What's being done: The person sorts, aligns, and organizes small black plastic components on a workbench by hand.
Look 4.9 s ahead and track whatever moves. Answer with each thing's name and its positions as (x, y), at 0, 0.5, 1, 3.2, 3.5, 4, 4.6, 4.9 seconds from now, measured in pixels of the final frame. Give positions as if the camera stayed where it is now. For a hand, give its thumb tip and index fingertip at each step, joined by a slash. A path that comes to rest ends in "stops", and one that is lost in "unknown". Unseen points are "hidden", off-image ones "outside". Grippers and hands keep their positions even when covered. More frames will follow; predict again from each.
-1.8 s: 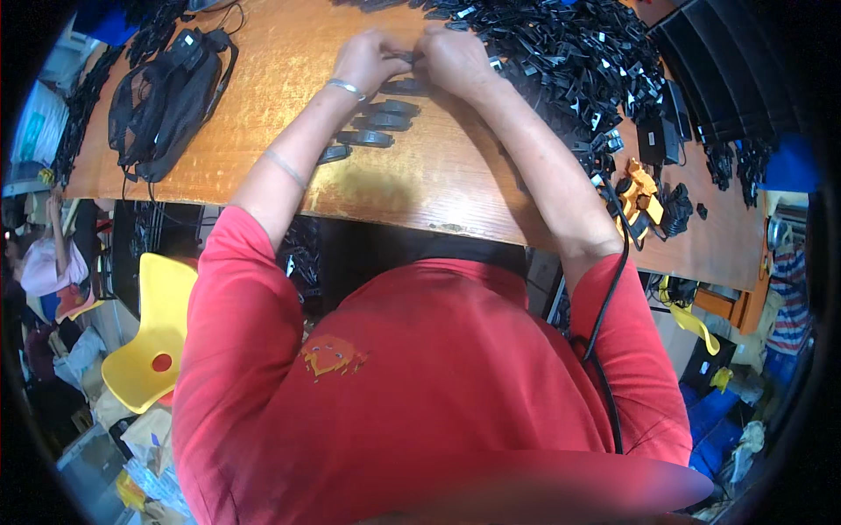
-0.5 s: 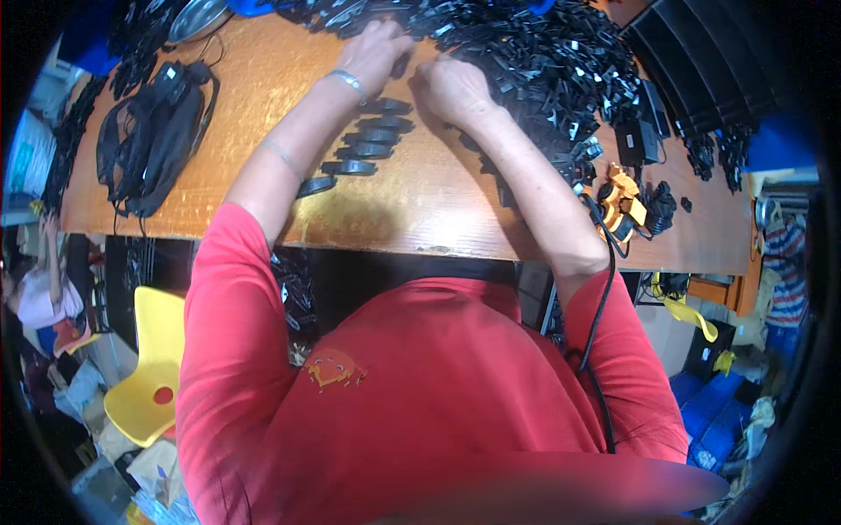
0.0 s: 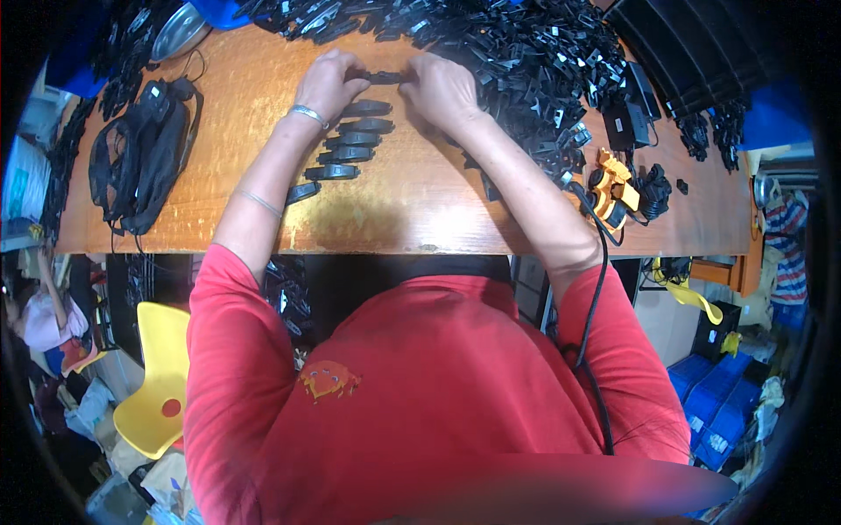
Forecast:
left hand: (366, 82)/(361, 72) (369, 84)/(363, 75) (362, 92)/(361, 80) (409, 55)/(425, 48) (366, 55)/(387, 44) (465, 27)/(490, 16) (402, 24)/(406, 17) (489, 19)/(499, 12)
right hand: (406, 85)/(408, 72) (400, 77)/(403, 64) (391, 88)/(397, 79) (463, 199)/(458, 189) (465, 192)/(462, 187) (464, 197)/(459, 189) stops

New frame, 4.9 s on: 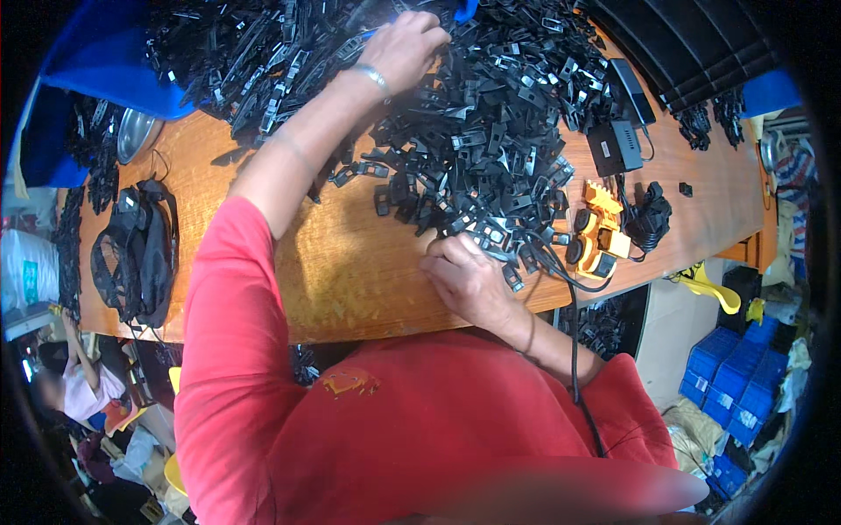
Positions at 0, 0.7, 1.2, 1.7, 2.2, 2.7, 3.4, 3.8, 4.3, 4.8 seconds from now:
left hand: (435, 50)/(444, 39) (412, 68)/(414, 58) (424, 43)/(424, 31) (347, 82)/(350, 64) (417, 51)/(422, 37) (411, 58)/(420, 42) (461, 44)/(444, 43) (469, 47)/(460, 44) (459, 49)/(451, 38) (426, 48)/(426, 38)

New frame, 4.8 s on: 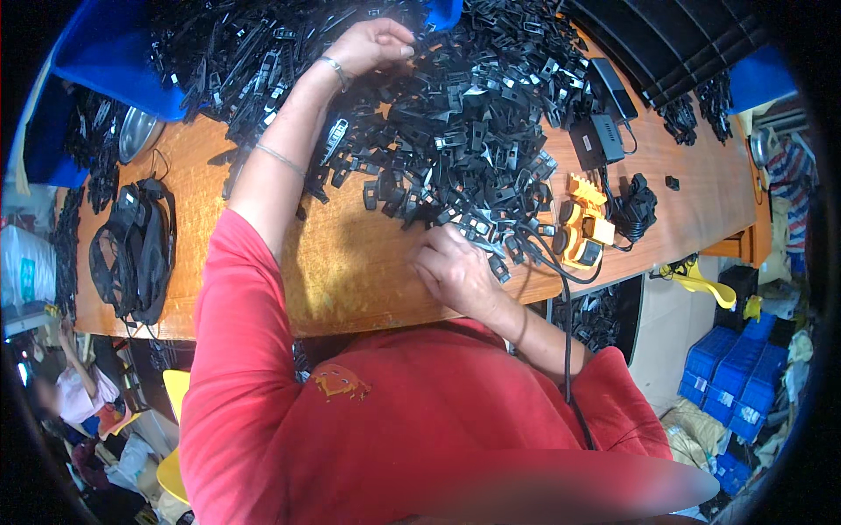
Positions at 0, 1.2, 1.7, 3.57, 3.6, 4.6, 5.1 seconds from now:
black plastic clip: hidden (295, 240) (304, 260) (332, 278) stops
left hand: (411, 53)/(410, 44) (295, 251)/(285, 249) (291, 260)/(301, 241) (291, 212)/(290, 200) (291, 210)/(289, 200) (328, 224)/(304, 224) (314, 240)/(309, 236)
right hand: (423, 266)/(419, 262) (392, 209)/(382, 197) (384, 197)/(380, 180) (370, 188)/(355, 178) (371, 187)/(358, 177) (389, 193)/(399, 177) (393, 183)/(388, 177)

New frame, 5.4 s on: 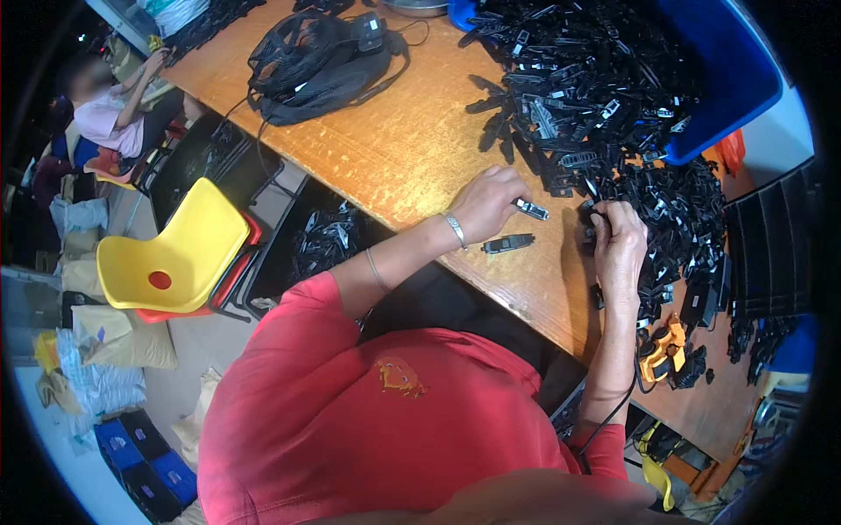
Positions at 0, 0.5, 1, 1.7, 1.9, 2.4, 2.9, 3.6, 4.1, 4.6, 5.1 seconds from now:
black plastic clip: (531, 209) (528, 212) (553, 242) (536, 211) (539, 211) (539, 239) stops
left hand: (514, 210)/(525, 200) (518, 213)/(524, 202) (546, 230)/(545, 222) (512, 205)/(514, 193) (513, 205)/(515, 194) (523, 194)/(528, 178) (527, 171)/(518, 158) (522, 205)/(528, 192) (527, 206)/(529, 194) (546, 179)/(545, 164) (537, 199)/(535, 188)
right hand: (598, 220)/(601, 213) (599, 217)/(600, 216) (529, 243)/(550, 232) (544, 219)/(549, 206) (546, 219)/(552, 207) (570, 223)/(580, 212) (569, 233)/(570, 223) (559, 222)/(565, 208) (547, 215)/(551, 201) (571, 206)/(569, 190) (558, 209)/(571, 195)

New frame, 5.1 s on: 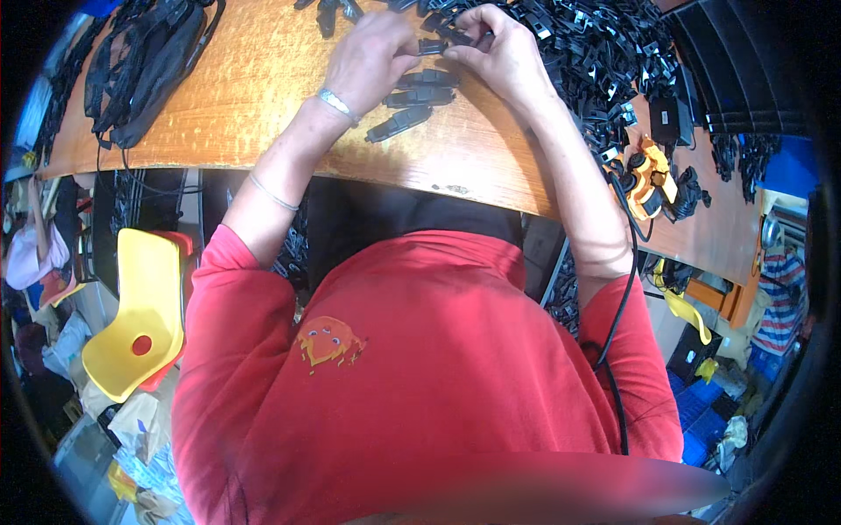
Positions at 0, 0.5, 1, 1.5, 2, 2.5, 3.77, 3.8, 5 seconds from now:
black plastic clip: (428, 47) (419, 48) (417, 42) (410, 78) stops
black plastic clip: hidden hidden hidden hidden hidden (398, 45) (405, 41) (407, 41) (381, 72)
left hand: (416, 57)/(406, 45) (402, 57)/(393, 44) (404, 56)/(394, 46) (366, 29)/(375, 14) (357, 8)/outside (390, 44)/(388, 33) (394, 53)/(390, 42) (395, 53)/(390, 42) (361, 41)/(360, 26)
right hand: (449, 57)/(459, 37) (460, 72)/(465, 59) (436, 55)/(443, 38) (456, 44)/(458, 30) (456, 33)/(454, 20) (445, 46)/(446, 27) (436, 47)/(437, 34) (438, 47)/(438, 35) (426, 37)/(429, 19)

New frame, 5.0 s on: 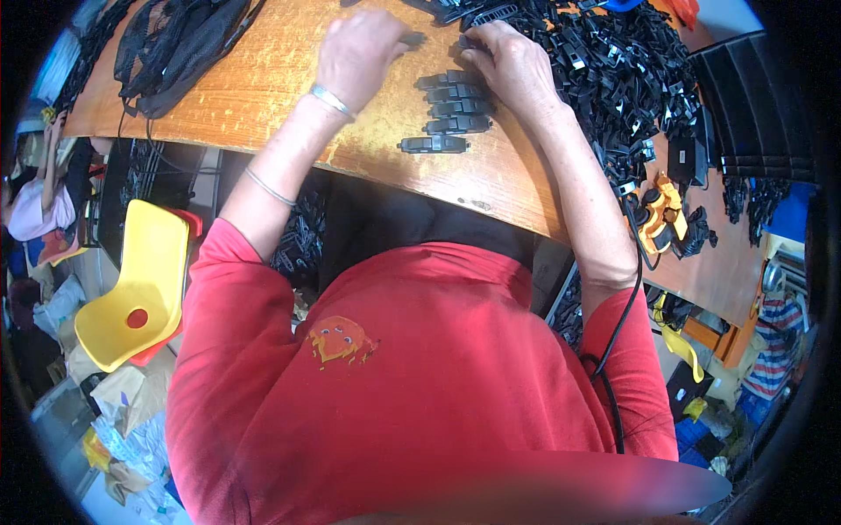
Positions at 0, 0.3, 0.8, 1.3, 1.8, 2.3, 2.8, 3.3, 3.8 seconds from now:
black plastic clip: (410, 41) (437, 56) (418, 57) (402, 73) stops
black plastic clip: hidden hidden hidden hidden hidden hidden (374, 19) (409, 42) (399, 45)
left hand: (404, 48)/(405, 34) (425, 65)/(425, 37) (404, 66)/(397, 54) (366, 46)/(365, 29) (357, 48)/(353, 35) (387, 23)/(389, 1) (367, 24)/(377, 9) (391, 47)/(389, 32) (380, 52)/(373, 41)
right hand: (467, 54)/(472, 37) (459, 55)/(463, 40) (447, 62)/(447, 45) (431, 62)/(429, 48) (375, 52)/(375, 27) (408, 28)/(417, 26) (441, 51)/(444, 36) (430, 46)/(436, 31) (418, 46)/(418, 32)

